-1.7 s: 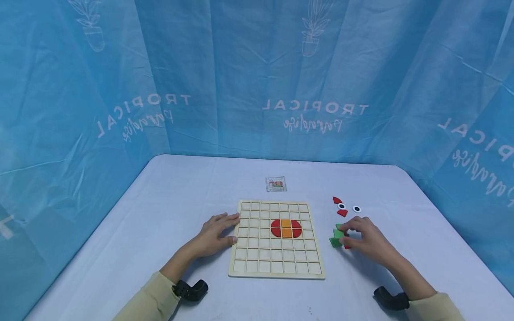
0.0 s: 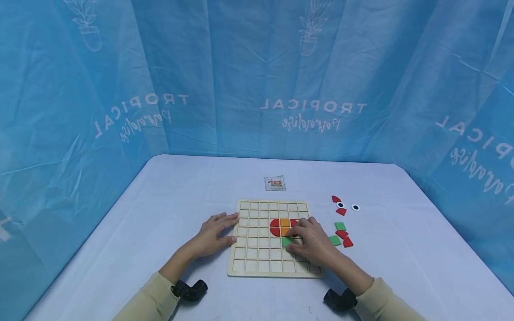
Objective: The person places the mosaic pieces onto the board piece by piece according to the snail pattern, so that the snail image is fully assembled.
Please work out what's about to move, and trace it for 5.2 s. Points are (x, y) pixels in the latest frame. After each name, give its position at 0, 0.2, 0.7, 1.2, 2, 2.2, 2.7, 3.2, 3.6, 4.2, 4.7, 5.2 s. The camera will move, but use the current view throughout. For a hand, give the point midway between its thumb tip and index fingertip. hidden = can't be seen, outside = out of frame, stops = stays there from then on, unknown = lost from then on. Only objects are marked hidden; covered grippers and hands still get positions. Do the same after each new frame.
red quarter-circle tile: (336, 199) (336, 199) (336, 199) (336, 199) (335, 199) (335, 199) (325, 203) (308, 231) (297, 241) stops
right hand: (280, 241) (285, 238) (320, 218) (331, 203) (328, 200) (327, 200) (318, 204) (299, 232) (289, 242) (288, 243) (288, 243) (303, 233)

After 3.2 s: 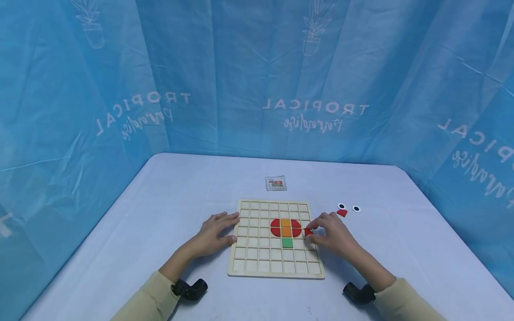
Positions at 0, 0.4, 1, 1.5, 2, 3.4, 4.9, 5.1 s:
red quarter-circle tile: (308, 232) (298, 241) stops
green square tile: (341, 227) (341, 227) (341, 227) (341, 227) hidden (341, 227) (280, 239) (276, 241)
right hand: (300, 233) (290, 242) (289, 244) (289, 243) (304, 233) (336, 228) (276, 239) (272, 240)

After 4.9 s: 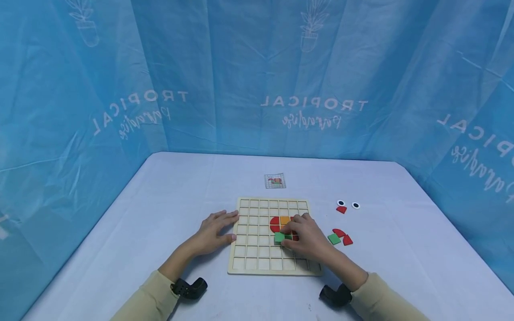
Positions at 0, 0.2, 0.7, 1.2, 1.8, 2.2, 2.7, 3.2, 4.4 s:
red quarter-circle tile: (347, 241) (347, 241) (347, 241) (347, 241) (347, 241) (349, 238) (347, 230) (304, 231) (263, 239)
right hand: (275, 237) (272, 238) (271, 239) (294, 229) (334, 235) (343, 240) (340, 232) (299, 232) (259, 240)

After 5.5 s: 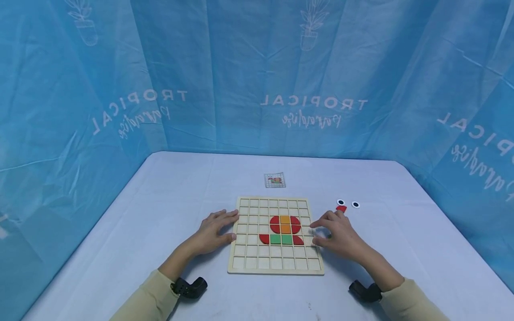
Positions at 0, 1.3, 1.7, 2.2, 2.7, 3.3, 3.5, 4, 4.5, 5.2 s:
green square tile: hidden (323, 235) (286, 229) (265, 227) stops
right hand: (304, 234) (316, 236) (279, 231) (260, 227) (258, 228) (275, 221) (293, 218) (329, 223) (338, 213) (341, 219)

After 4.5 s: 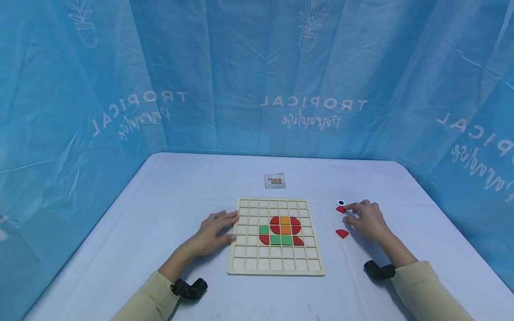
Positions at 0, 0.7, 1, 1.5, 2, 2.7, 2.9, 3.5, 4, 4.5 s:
red quarter-circle tile: (341, 210) (344, 217) (345, 218) (342, 216) (337, 215) (282, 213) (272, 212) (263, 215) (263, 218) (263, 221)
right hand: (338, 213) (341, 219) (342, 216) (335, 216) (328, 216) (274, 214) (264, 213) (256, 216) (255, 218) (260, 215)

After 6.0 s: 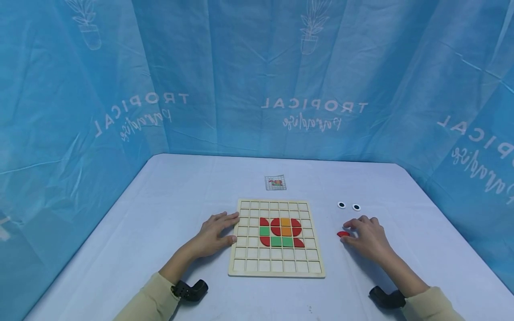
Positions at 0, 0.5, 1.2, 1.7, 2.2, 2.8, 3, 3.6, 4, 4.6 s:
red quarter-circle tile: (343, 235) (344, 234) (300, 217) (265, 215) (254, 218) (254, 222) stops
right hand: (337, 233) (340, 235) (296, 218) (262, 216) (250, 218) (250, 221) (250, 221) (270, 205) (311, 193) (343, 200)

